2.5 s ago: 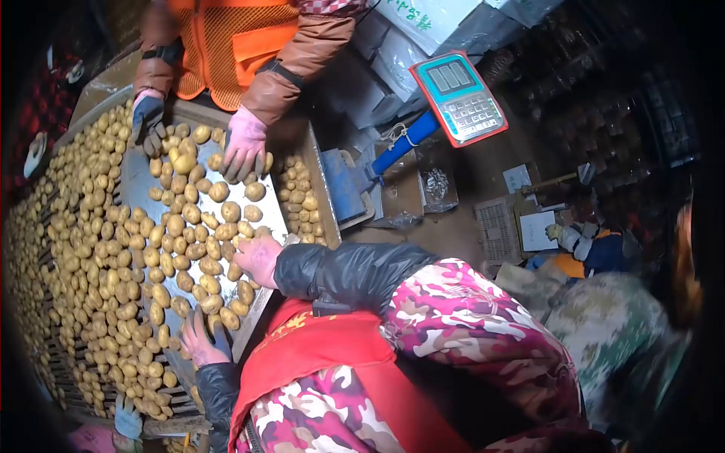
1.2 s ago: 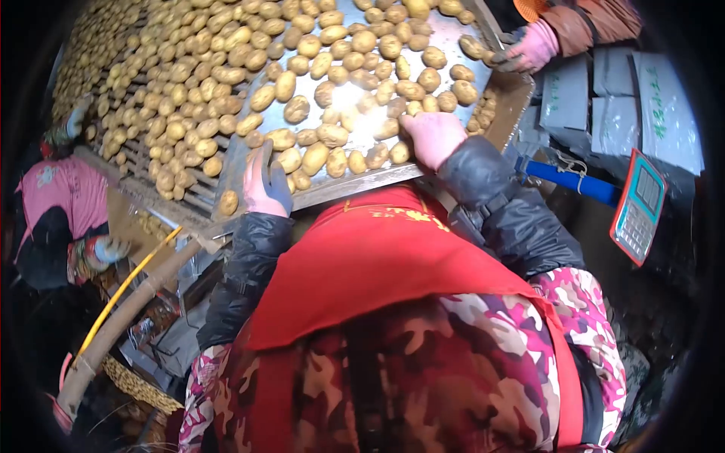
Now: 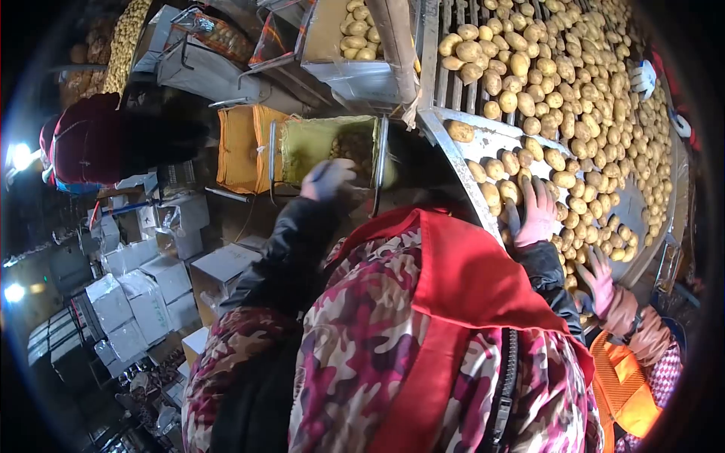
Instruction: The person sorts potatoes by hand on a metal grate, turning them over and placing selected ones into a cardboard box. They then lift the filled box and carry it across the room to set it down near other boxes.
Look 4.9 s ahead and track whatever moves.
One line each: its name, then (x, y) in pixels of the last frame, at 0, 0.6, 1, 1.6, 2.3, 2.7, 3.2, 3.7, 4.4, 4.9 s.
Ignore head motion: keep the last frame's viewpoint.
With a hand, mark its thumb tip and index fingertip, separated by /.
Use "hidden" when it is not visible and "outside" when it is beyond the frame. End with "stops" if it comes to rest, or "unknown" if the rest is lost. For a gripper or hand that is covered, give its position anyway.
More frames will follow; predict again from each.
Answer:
oblong yellow potato: hidden (536, 149) (536, 149) (525, 129) (281, 20) hidden hidden hidden hidden hidden
left hand: (346, 177)/(350, 163) (514, 119)/(524, 95) (506, 93)/(515, 73) (539, 143)/(546, 120) (269, 33)/(278, 32) (295, 41)/(303, 42) (397, 104)/(395, 97) (512, 124)/(517, 104) (531, 163)/(546, 141) (516, 88)/(504, 70)
right hand: (511, 203)/(526, 177) (560, 225)/(576, 208) (561, 232)/(578, 216) (557, 172)/(569, 154) (526, 177)/(534, 149) (528, 182)/(536, 155) (514, 185)/(524, 153) (559, 198)/(575, 182) (610, 139)/(626, 129) (565, 130)/(574, 108)

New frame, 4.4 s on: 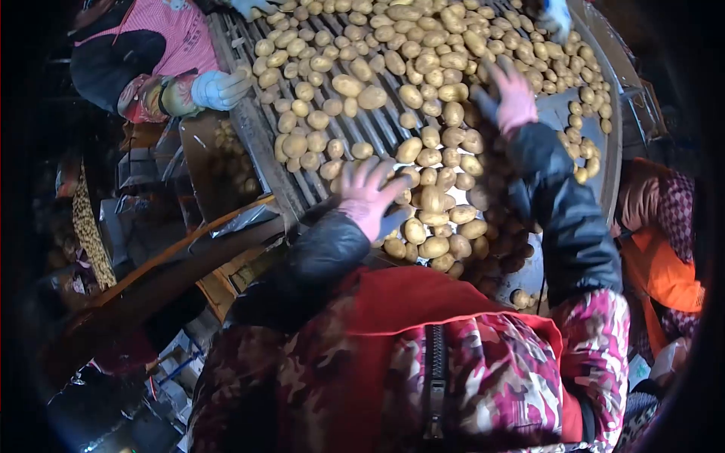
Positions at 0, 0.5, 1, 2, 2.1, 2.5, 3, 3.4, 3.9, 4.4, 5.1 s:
handful of potatoes: hidden hidden hidden hidden hidden (320, 145) (308, 274) (271, 318) hidden hidden hidden
left hand: (401, 205)/(399, 174) (345, 146)/(326, 139) (365, 111)/(354, 103) (278, 114)/(276, 111) (286, 120)/(283, 116) (296, 143)/(307, 125) (295, 268)/(307, 250) (259, 318)/(266, 305) (281, 279)/(279, 266) (438, 238)/(453, 209) (407, 133)/(418, 115)
right hand: (476, 90)/(487, 60) (409, 146)/(407, 111) (428, 204)/(425, 182) (420, 193)/(421, 170) (420, 194)/(421, 172) (416, 196)/(414, 173) (416, 194)/(409, 174) (418, 192)/(412, 171) (406, 245)/(397, 221) (520, 208)/(538, 181) (462, 240)/(466, 216)

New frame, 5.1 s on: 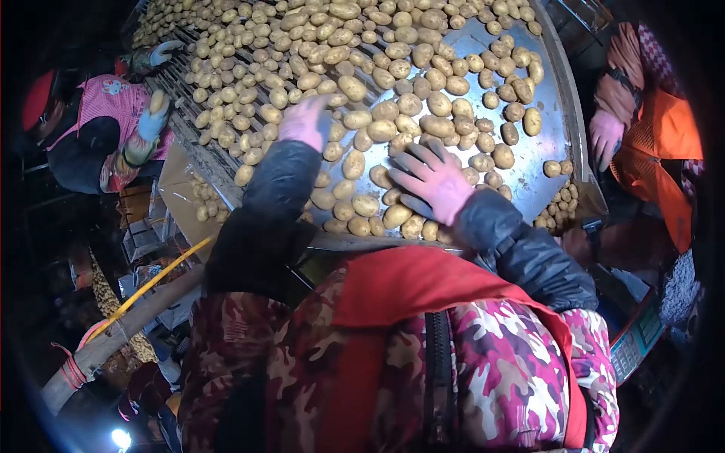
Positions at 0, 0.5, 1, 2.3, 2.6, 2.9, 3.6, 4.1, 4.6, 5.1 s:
left hand: (322, 118)/(327, 98) (321, 114)/(310, 98) (304, 96)/(296, 81) (436, 183)/(448, 152) (337, 187)/(334, 167) (327, 206)/(323, 188) (326, 204)/(319, 188) (327, 204)/(321, 187) (326, 203)/(320, 187) (321, 202)/(317, 187)
right hand: (408, 193)/(398, 168) (418, 157)/(417, 127) (426, 175)/(420, 149) (538, 230)/(521, 216) (519, 182)/(530, 160) (505, 153)/(498, 134) (478, 189)/(483, 175) (442, 207)/(450, 203) (517, 242)/(531, 227) (487, 223)/(494, 215)

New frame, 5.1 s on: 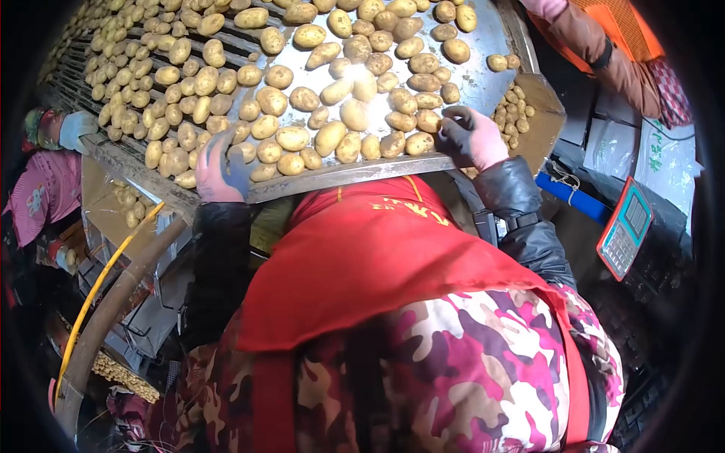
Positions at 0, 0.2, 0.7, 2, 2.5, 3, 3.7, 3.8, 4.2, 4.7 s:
brownish oval potato: (419, 144) (419, 144) (464, 136) hidden hidden hidden hidden hidden hidden hidden
small yellow potato: hidden hidden hidden hidden hidden hidden (502, 91) (523, 89) hidden hidden
left hand: (237, 149)/(229, 132) (236, 150)/(228, 132) (199, 163)/(187, 149) (186, 167)/(172, 157) (240, 172)/(223, 145) (233, 158)/(217, 139) (205, 117)/(189, 104) (211, 112)/(193, 99) (208, 122)/(191, 114) (225, 100)/(206, 81)
right hand: (441, 124)/(445, 116) (421, 143)/(449, 112) (460, 133)/(487, 98) (247, 138)/(253, 130) (458, 98)/(458, 70) (272, 144)/(265, 133) (492, 98)/(486, 75) (514, 92)/(518, 64) (244, 83)/(232, 70) (305, 49)/(273, 81)

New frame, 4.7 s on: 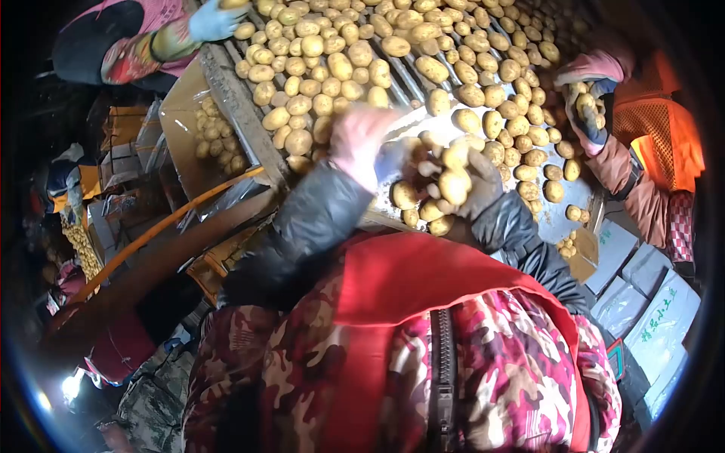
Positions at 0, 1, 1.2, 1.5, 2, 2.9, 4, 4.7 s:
handful of small yellow potatoes: (453, 176) (444, 186) (445, 189) (434, 179) (450, 186) (453, 165) (572, 300) hidden
left hand: (397, 141)/(391, 113) (356, 95)/(335, 77) (318, 91)/(300, 77) (326, 100)/(314, 80) (309, 69)/(296, 54) (318, 47)/(302, 36) (493, 237)/(524, 222) (382, 147)/(369, 112)
right hand: (474, 147)/(436, 151) (438, 153)/(420, 156) (442, 159)/(422, 162) (441, 150)/(416, 150) (468, 158)/(437, 167) (455, 137)/(420, 136) (590, 298)/(580, 282) (425, 177)/(424, 143)

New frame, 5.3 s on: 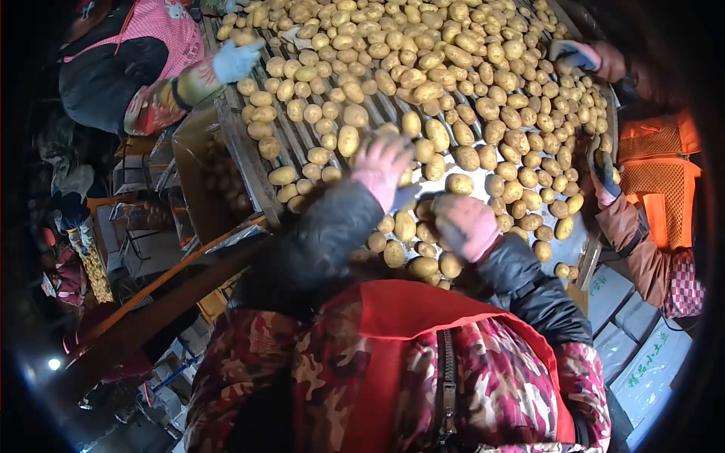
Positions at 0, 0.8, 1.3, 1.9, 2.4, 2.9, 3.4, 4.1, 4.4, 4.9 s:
yellow potato: hidden hidden (305, 148) (198, 339) hidden hidden hidden hidden hidden hidden
left hand: (418, 188)/(412, 151) (334, 218)/(322, 192) (323, 225)/(299, 200) (217, 321)/(220, 314) (265, 296)/(263, 286) (218, 265)/(228, 261) (345, 196)/(340, 168) (388, 245)/(404, 241) (390, 237)/(413, 248) (403, 268)/(405, 269)
right hand: (441, 222)/(435, 207) (314, 69)/(312, 53) (306, 168)/(299, 142) (310, 290)/(304, 276) (318, 286)/(310, 269) (383, 263)/(372, 241) (440, 161)/(452, 131) (412, 86)/(426, 59) (400, 170)/(399, 141) (404, 105)/(403, 92)

